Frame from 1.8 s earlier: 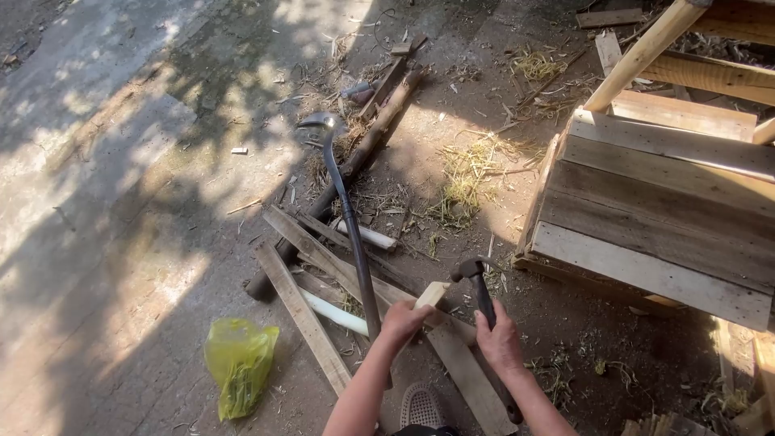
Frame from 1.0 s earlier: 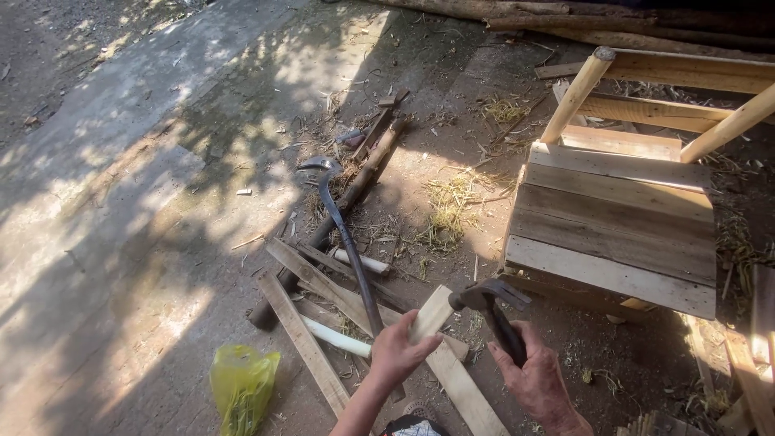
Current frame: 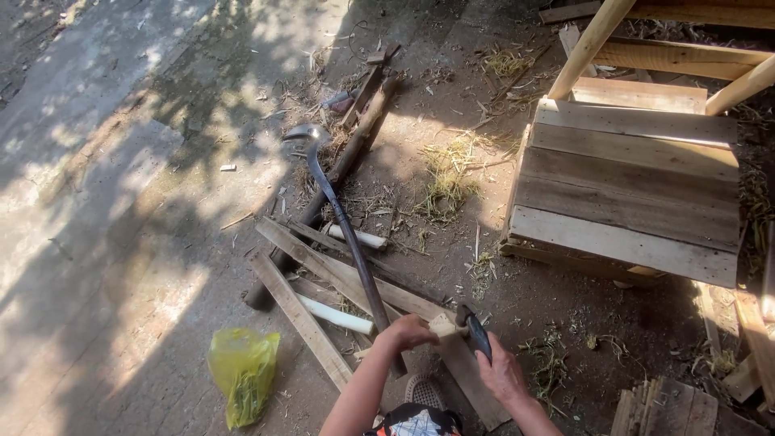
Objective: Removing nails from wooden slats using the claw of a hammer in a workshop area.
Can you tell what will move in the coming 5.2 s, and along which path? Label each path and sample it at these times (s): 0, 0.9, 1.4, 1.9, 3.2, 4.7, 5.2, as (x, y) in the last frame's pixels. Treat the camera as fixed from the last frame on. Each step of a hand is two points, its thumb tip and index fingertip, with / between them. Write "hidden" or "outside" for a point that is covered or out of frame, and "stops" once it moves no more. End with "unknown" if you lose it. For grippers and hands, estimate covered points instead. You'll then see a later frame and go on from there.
claw hammer with black handle: (481, 342) (479, 338) (539, 358) (606, 383) (656, 431) (599, 392) (626, 420)
short pale wooden slat: (414, 335) (408, 336) (419, 335) (462, 348) outside (547, 409) (512, 390)
left hand: (436, 343)/(426, 346) (422, 332)/(415, 337) (442, 320)/(441, 327) (505, 382)/(474, 315) (587, 386)/(620, 381) (553, 364)/(563, 354) (572, 410)/(588, 348)
right hand: (481, 351)/(480, 334) (478, 348)/(477, 330) (531, 334)/(498, 327) (572, 392)/(575, 374) outside/(634, 408) (582, 406)/(576, 380) (612, 416)/(603, 387)

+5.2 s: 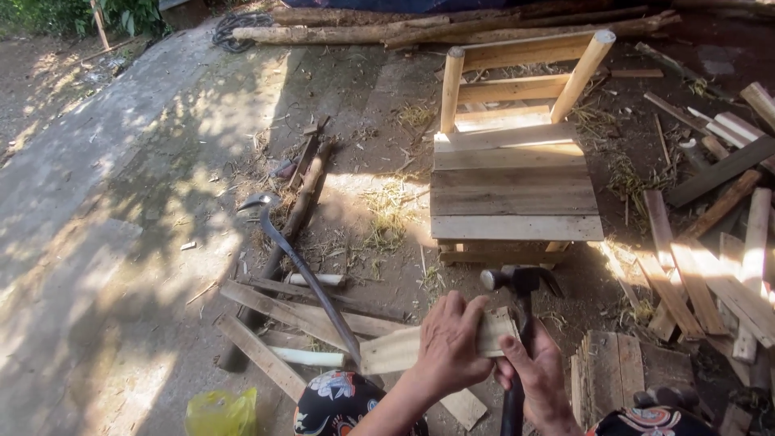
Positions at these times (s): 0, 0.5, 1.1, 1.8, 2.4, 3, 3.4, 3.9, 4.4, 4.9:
claw hammer with black handle: (519, 345) (514, 339) (456, 324) (440, 332) (422, 318) (415, 327) (416, 329) (417, 323) stops
short pale wooden slat: (436, 344) (442, 331) (358, 327) (300, 344) (350, 328) (354, 327) (370, 333) (377, 345) stops
long-handled billhook: (312, 285) (312, 285) (312, 285) (290, 267) stops
left hand: (483, 349)/(483, 296) (415, 361)/(425, 331) (377, 327)/(353, 311) (306, 344)/(292, 317) (370, 330)/(351, 304) (370, 330)/(352, 306) (388, 336)/(356, 313) (377, 343)/(379, 339) stops
right hand: (507, 342)/(503, 326) (502, 326)/(504, 313) (442, 329)/(435, 300) (431, 338)/(433, 342) (416, 319)/(416, 314) (409, 327)/(409, 322) (407, 327)/(408, 322) (408, 318)/(407, 316) stops

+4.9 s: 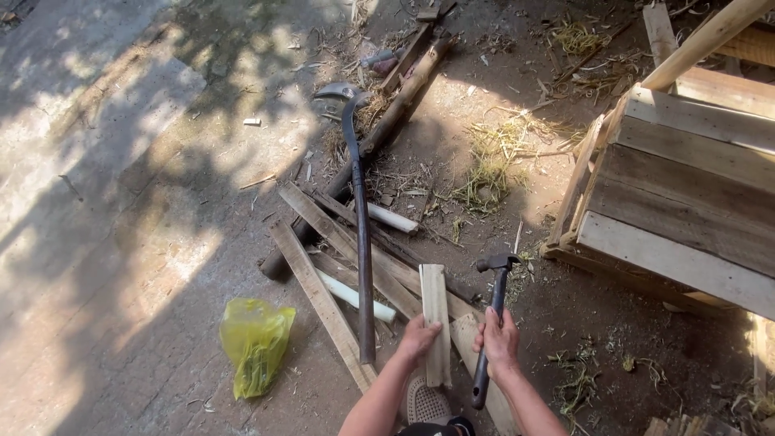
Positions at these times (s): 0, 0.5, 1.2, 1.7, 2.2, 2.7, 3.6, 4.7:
claw hammer with black handle: (495, 317) (490, 313) (472, 314) (490, 327) (498, 338) (519, 353) (509, 327) (499, 310)
short pale wooden slat: (436, 325) (434, 321) (437, 321) (436, 326) (433, 319) (439, 331) (428, 306) (423, 300)
left hand: (437, 323)/(437, 321) (436, 321)/(435, 319) (437, 322)/(437, 320) (440, 328)/(432, 311) (439, 343)/(422, 294) (453, 338)/(438, 313) (441, 311)/(428, 304) (434, 303)/(417, 280)
right hand: (489, 311)/(485, 312) (481, 304)/(477, 304) (464, 305)/(461, 308) (484, 325)/(480, 326) (500, 328)/(486, 327) (511, 347)/(510, 348) (502, 333)/(503, 317) (497, 322)/(502, 293)

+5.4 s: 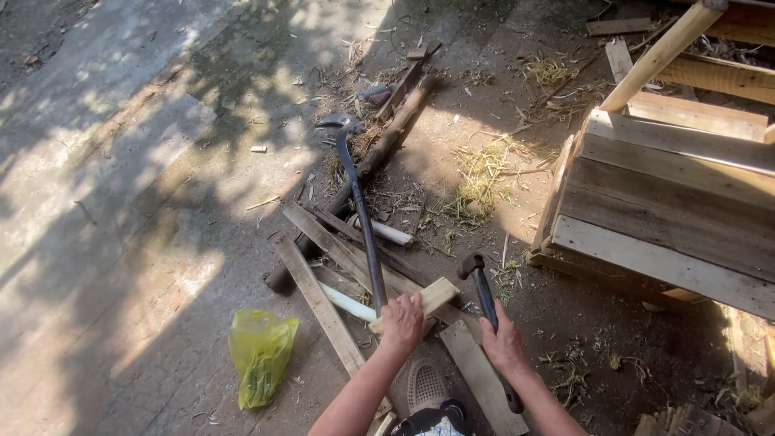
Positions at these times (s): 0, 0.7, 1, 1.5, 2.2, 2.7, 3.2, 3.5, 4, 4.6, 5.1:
claw hammer with black handle: (490, 315) (478, 333) (497, 331) (483, 316) (483, 316) (491, 323) (478, 326) (488, 318) (488, 324) (498, 318) (496, 317)
left hand: (428, 317)/(411, 293) (417, 313)/(411, 310) (426, 314)/(414, 302) (432, 316)/(421, 314) (434, 317)/(419, 307) (425, 313)/(413, 300) (432, 311)/(416, 308) (427, 315)/(415, 306) stops
right hand: (485, 321)/(497, 300) (478, 342)/(477, 322) (488, 332)/(492, 315) (484, 327)/(482, 306) (485, 328)/(484, 309) (491, 334)/(489, 319) (474, 335)/(482, 313) (477, 321)/(488, 301) (478, 319)/(477, 317) (489, 315)/(491, 307) (483, 316)/(492, 303)

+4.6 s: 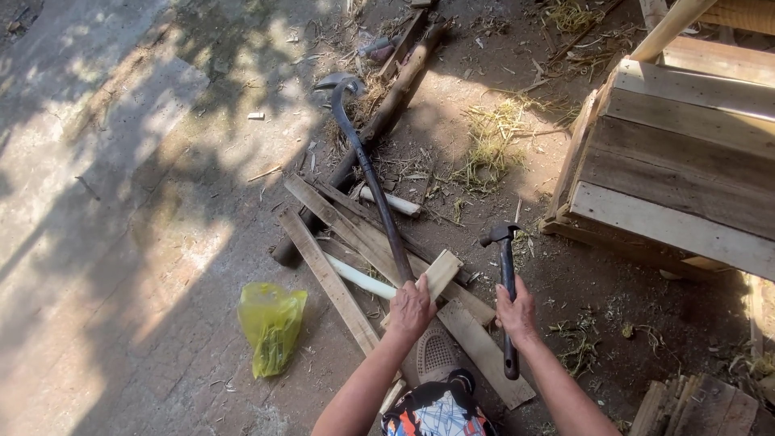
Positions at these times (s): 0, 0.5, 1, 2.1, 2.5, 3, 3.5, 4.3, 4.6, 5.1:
claw hammer with black handle: (509, 291) (506, 290) (500, 294) (551, 341) (625, 377) (640, 394) (633, 396) (638, 388) (638, 395) (640, 405)
short pale wooden slat: (421, 291) (422, 291) (423, 287) (437, 282) (501, 326) (522, 343) (510, 335) (533, 335) (536, 348) (522, 341)
left hand: (433, 303)/(420, 274) (433, 304)/(421, 274) (437, 296)/(422, 271) (436, 298)/(446, 296) (492, 341)/(523, 297) (526, 365)/(541, 324) (516, 353)/(540, 308) (576, 351)/(577, 346) (582, 368)/(586, 368) (561, 350)/(571, 349)
right hand: (499, 288)/(502, 280) (493, 288)/(502, 275) (491, 299)/(503, 279) (546, 341)/(525, 329) (623, 375)/(587, 354) (643, 398)/(602, 378) (639, 406)/(593, 388) (628, 416)/(613, 397) (600, 407)/(616, 415) outside

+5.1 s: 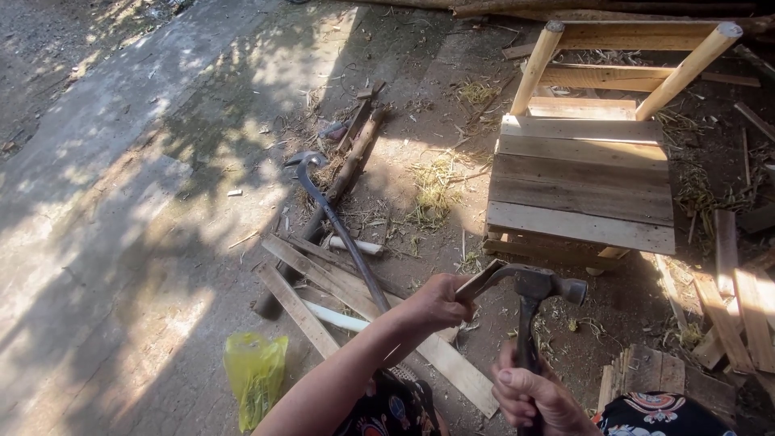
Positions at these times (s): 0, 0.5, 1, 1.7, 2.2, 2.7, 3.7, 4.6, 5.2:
claw hammer with black handle: (528, 343) (533, 352) (525, 343) (518, 351) (530, 383) (526, 404) (527, 337) (532, 348) (531, 350)
short pale wooden slat: (442, 312) (444, 306) (446, 294) (427, 283) (451, 317) (468, 335) (415, 286) (423, 274) (422, 287)
left hand: (472, 315)/(477, 311) (462, 321)/(459, 320) (458, 308)/(484, 288) (462, 283)/(462, 274) (472, 333)/(483, 319) (461, 362)/(520, 322) (440, 287)/(435, 277) (436, 252)/(436, 251) (401, 273)/(402, 279)
right hand: (506, 379)/(508, 376) (526, 406)/(531, 398) (505, 385)/(510, 386) (503, 387)/(506, 387) outside/(530, 429) outside/(519, 430) (515, 347)/(516, 343) (510, 356)/(518, 356) (511, 358)/(514, 357)

